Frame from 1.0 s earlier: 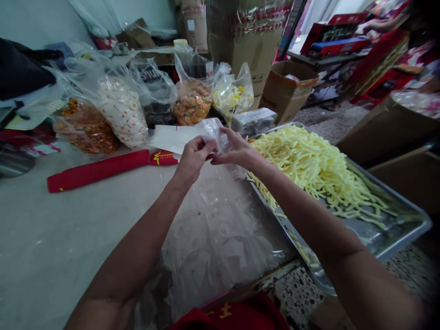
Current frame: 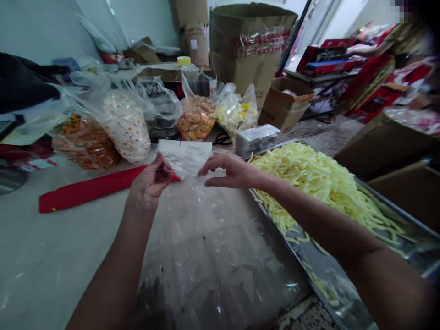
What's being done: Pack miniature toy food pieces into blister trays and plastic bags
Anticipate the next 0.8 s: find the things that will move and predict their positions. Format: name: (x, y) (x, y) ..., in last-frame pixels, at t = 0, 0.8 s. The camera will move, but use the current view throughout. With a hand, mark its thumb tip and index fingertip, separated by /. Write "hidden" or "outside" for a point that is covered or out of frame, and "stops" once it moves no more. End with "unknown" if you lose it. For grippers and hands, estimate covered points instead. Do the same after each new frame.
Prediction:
stack of clear blister trays: (196, 161) (206, 165)
single clear blister tray: (184, 171) (233, 198)
right hand: (204, 181)/(198, 175) (244, 219)/(239, 220)

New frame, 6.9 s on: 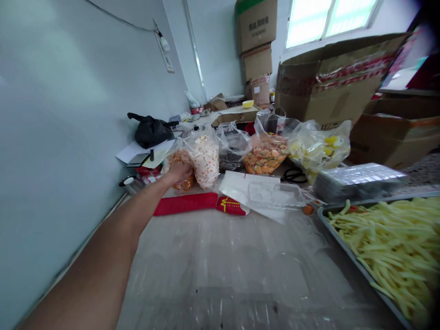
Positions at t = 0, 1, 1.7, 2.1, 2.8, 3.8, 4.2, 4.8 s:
handful of orange toy food pieces: hidden (168, 169) outside (224, 314) (259, 282) (233, 268) (232, 286) (196, 278)
miniature orange toy hot dog: hidden hidden hidden (320, 242) hidden hidden (311, 249) (311, 249)
left hand: (191, 172)/(190, 171) (174, 165)/(172, 165) outside (232, 314)/(234, 304) (271, 288)/(275, 282) (243, 263)/(247, 259) (244, 272)/(247, 263) (201, 263)/(212, 255)

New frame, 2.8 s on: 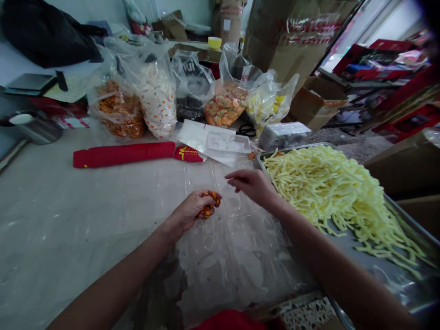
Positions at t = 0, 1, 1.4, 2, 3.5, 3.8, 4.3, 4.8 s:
handful of orange toy food pieces: (209, 204) (188, 200) (187, 210) (153, 212) (108, 230) (103, 235) (118, 233) (73, 251)
miniature orange toy hot dog: hidden hidden hidden hidden hidden hidden (120, 214) (126, 198)
left hand: (217, 205)/(220, 201) (197, 194)/(201, 192) (197, 198)/(201, 194) (157, 200)/(168, 193) (113, 213)/(127, 204) (109, 220)/(120, 212) (124, 218)/(131, 200) (77, 236)/(79, 234)
right hand: (230, 179)/(226, 177) (223, 183)/(221, 185) (196, 201)/(197, 200) (193, 186)/(189, 190) (161, 184)/(166, 186) (146, 185)/(150, 185) (119, 216)/(122, 214) (121, 198)/(129, 194)

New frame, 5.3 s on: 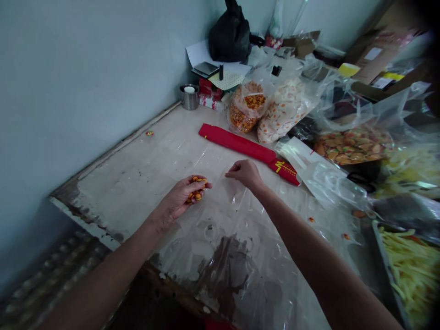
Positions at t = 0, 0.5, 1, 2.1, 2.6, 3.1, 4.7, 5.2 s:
handful of orange toy food pieces: (197, 191) (197, 197) (176, 181) (176, 180) (152, 177) (151, 174) hidden (99, 167)
miniature orange toy hot dog: hidden (206, 183) (203, 163) hidden hidden hidden (202, 165) (202, 165)
miniature orange toy hot dog: hidden hidden hidden (187, 166) (182, 153) hidden (180, 155) (180, 155)
miniature orange toy hot dog: hidden hidden hidden hidden hidden (159, 162) hidden (159, 145)
miniature orange toy hot dog: hidden hidden hidden hidden hidden hidden (123, 153) (138, 129)
left hand: (207, 184)/(206, 183) (210, 181)/(207, 188) (181, 172)/(189, 171) (185, 162)/(188, 171) (161, 161)/(168, 164) (163, 160)/(166, 172) unknown
right hand: (227, 175)/(229, 174) (209, 187)/(204, 185) (204, 163)/(202, 164) (188, 167)/(185, 161) (182, 154)/(181, 157) (162, 161)/(156, 159) (124, 151)/(126, 156) (140, 128)/(140, 130)

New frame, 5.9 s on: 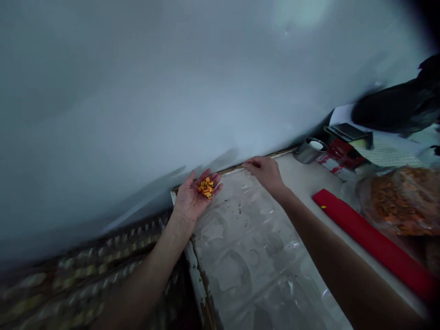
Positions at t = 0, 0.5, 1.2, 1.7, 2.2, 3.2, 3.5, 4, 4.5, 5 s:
handful of orange toy food pieces: (206, 187) (214, 201) (168, 223) (176, 213) (182, 210) (177, 223) (186, 226) (188, 226) (199, 224) (230, 248)
miniature orange toy hot dog: hidden (222, 198) (217, 183) (209, 181) stops
miniature orange toy hot dog: hidden hidden hidden hidden (187, 200) (228, 208) (219, 209) (223, 208) stops
miniature orange toy hot dog: hidden hidden hidden hidden hidden hidden hidden hidden (208, 222) (252, 249)
left hand: (195, 173)/(208, 171) (211, 192)/(212, 188) (177, 211)/(176, 203) (184, 203)/(185, 193) (187, 200)/(187, 199) (182, 211)/(180, 210) (195, 217)/(195, 215) (201, 217)/(198, 215) (210, 217)/(207, 216) (243, 227)/(240, 237)
right hand: (243, 167)/(242, 167) (223, 199)/(223, 197) (216, 183)/(217, 183) (210, 181)/(211, 183) (200, 188)/(198, 187) (234, 212)/(233, 207) (226, 206)/(220, 207) (225, 209)/(226, 207) (221, 212)/(218, 208) (251, 250)/(257, 244)

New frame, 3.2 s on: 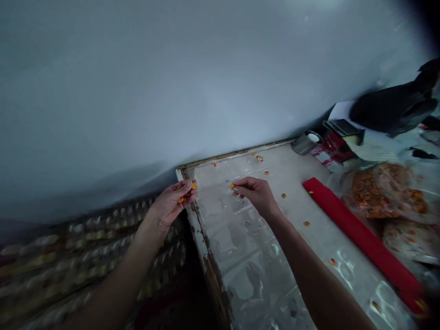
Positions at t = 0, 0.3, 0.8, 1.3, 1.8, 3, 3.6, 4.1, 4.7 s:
handful of orange toy food pieces: (187, 193) (196, 196) (197, 196) (208, 194) (234, 213) (246, 236) (250, 236) (271, 253) (291, 269)
miniature orange toy hot dog: (232, 185) (222, 187) (226, 187) stops
miniature orange toy hot dog: hidden hidden hidden (217, 192) (252, 213) hidden hidden (244, 218) (244, 218)
miniature orange toy hot dog: hidden hidden hidden hidden hidden (274, 238) (260, 255) hidden hidden
miniature orange toy hot dog: hidden hidden hidden hidden hidden hidden hidden (287, 263) (289, 315)
left hand: (193, 184)/(190, 183) (205, 188)/(203, 189) (210, 189)/(206, 189) (219, 188)/(214, 190) (248, 197)/(242, 207) (255, 226)/(263, 225) (258, 225)/(266, 225) (281, 244)/(292, 244) (306, 262)/(313, 262)
right hand: (237, 188)/(236, 185) (229, 185)/(223, 186) (227, 188)/(228, 187) (227, 188)/(223, 185) (252, 215)/(257, 212) (271, 239)/(272, 234) (264, 256)/(270, 258) (297, 281)/(278, 269) (295, 321)/(286, 321)

